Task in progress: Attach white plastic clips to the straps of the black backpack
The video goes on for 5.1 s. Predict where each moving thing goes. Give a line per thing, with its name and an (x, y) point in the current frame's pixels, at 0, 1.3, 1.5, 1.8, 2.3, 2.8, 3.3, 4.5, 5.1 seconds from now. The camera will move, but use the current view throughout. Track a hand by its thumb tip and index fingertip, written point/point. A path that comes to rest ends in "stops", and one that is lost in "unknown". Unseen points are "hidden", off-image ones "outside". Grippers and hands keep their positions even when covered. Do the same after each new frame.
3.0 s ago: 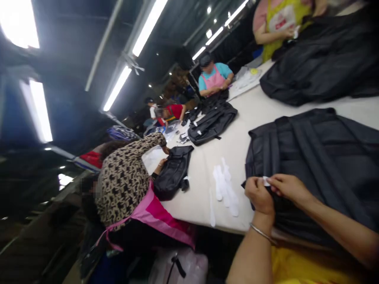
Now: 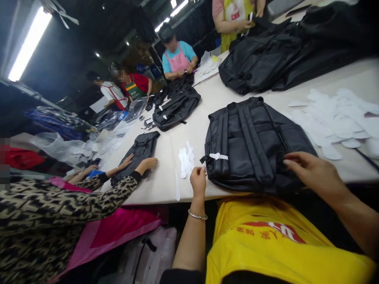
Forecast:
black backpack: (256, 148) (266, 155) (268, 149) (265, 146) (263, 147) (264, 149) (261, 149) (249, 147) (245, 148)
left hand: (204, 169)/(204, 171) (274, 103)/(267, 102) (283, 106)/(275, 103) (307, 118)/(304, 117) (323, 115)/(314, 117) (300, 126)/(304, 121) (289, 133)/(316, 141) (283, 137)/(282, 147) (279, 140)/(278, 145)
right hand: (283, 164)/(282, 159) (289, 125)/(281, 121) (295, 106)/(290, 111) (309, 92)/(305, 97) (314, 93)/(317, 100) (315, 97)/(314, 108) (311, 124)/(310, 125) (292, 148)/(300, 154) (282, 151)/(291, 158)

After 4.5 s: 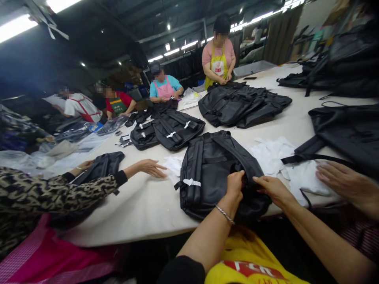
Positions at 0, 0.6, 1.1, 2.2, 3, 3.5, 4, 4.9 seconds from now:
black backpack: (220, 175) (217, 175) (217, 174) (220, 175) (220, 179) (217, 179) (212, 178) (214, 177)
white plastic clip: hidden hidden hidden hidden hidden hidden (271, 175) (239, 200)
left hand: (245, 169)/(245, 177) (242, 170)/(243, 175) (241, 169)/(240, 174) (240, 170)/(240, 171) (215, 174)/(218, 178) (217, 182)/(217, 184) (218, 182)/(219, 184) (209, 181)/(216, 183)

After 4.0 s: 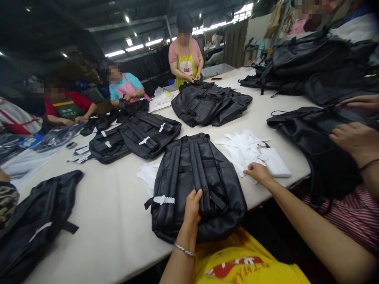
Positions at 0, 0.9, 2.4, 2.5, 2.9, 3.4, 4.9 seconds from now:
black backpack: (197, 186) (198, 184) (206, 184) (206, 184) (207, 184) (207, 183) (204, 183)
white plastic clip: (249, 170) (227, 205) hidden (207, 189) (203, 188) (196, 187) (188, 187)
left hand: (204, 190)/(204, 191) (194, 190)/(201, 191) (193, 188)/(196, 193) (193, 187)/(197, 192) (195, 188)/(197, 189) (199, 192)/(195, 189) (186, 190)/(187, 185)
right hand: (245, 171)/(250, 172) (221, 195)/(216, 194) unknown

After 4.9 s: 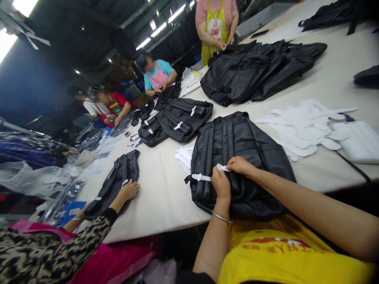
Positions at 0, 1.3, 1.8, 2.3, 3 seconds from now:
black backpack: (242, 164) (238, 162) (215, 171) (221, 169) (238, 166)

